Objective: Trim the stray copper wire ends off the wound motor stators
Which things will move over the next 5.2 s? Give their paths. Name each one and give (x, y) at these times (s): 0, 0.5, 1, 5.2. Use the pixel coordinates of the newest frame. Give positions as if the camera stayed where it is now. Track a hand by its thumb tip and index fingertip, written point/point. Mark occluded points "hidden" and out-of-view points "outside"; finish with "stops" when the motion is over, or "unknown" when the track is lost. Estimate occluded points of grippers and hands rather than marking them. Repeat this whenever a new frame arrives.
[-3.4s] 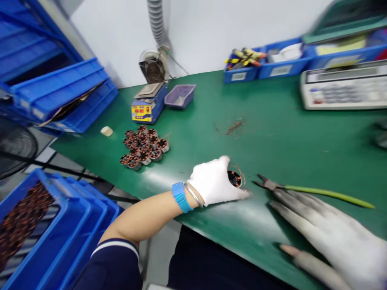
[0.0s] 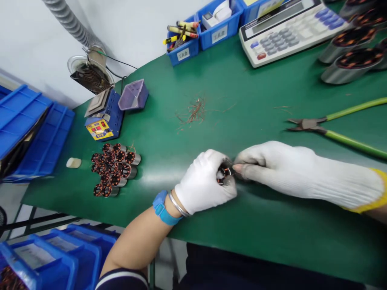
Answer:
green-handled cutting pliers: (327, 129) (327, 129) (327, 129) (252, 173)
copper-wound motor stator: (224, 173) (228, 178) (227, 172) (196, 156)
left hand: (226, 176)/(227, 169) (227, 178)/(232, 175) (232, 179)/(229, 164) (202, 155)/(202, 160)
right hand: (231, 168)/(248, 178) (256, 143)/(261, 159) (226, 180)/(245, 187) (250, 186)/(227, 171)

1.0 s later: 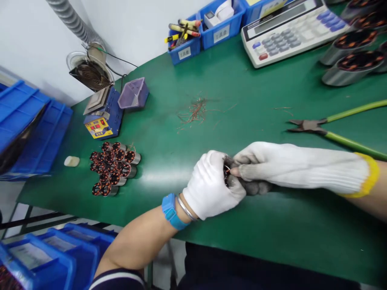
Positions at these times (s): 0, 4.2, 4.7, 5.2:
green-handled cutting pliers: (327, 129) (251, 173) (239, 170) (261, 159)
copper-wound motor stator: (228, 172) (197, 156) (197, 158) (201, 173)
left hand: (232, 178)/(229, 164) (203, 155)/(203, 160) (204, 156)/(204, 160) (186, 153)/(175, 133)
right hand: (228, 180)/(246, 187) (252, 186)/(227, 171) (235, 179)/(221, 178) (244, 166)/(240, 144)

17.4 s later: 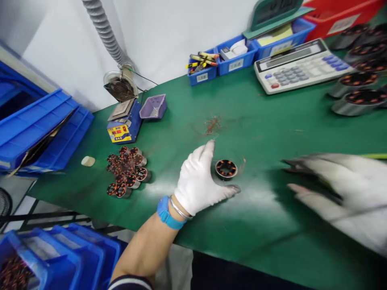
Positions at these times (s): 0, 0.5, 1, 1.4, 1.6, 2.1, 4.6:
copper-wound motor stator: (226, 170) (230, 172) (229, 174) (231, 175) (232, 176) (234, 177) (229, 176)
left hand: (238, 189)/(212, 141) (241, 180)/(217, 145) (248, 185)/(227, 163) (248, 184)/(227, 153) (247, 185)/(221, 146) (246, 186)/(226, 144) (242, 187)/(223, 146)

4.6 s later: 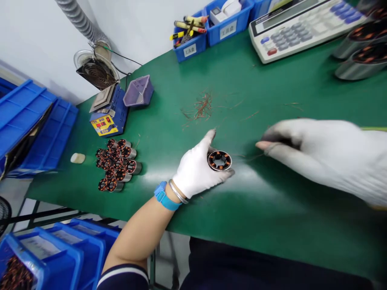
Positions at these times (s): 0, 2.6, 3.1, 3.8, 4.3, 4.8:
copper-wound motor stator: (220, 161) (229, 165) (228, 167) (232, 164) (222, 164) (238, 173)
left hand: (233, 171)/(213, 130) (233, 168)/(231, 159) (233, 167)/(231, 163) (231, 165)/(229, 164) (221, 156)/(210, 133) (224, 191)/(225, 187)
right hand: (253, 143)/(257, 137) (236, 160)/(244, 165) (242, 166)/(273, 174) (232, 168)/(242, 174) (229, 166)/(247, 175) (252, 161)/(254, 171)

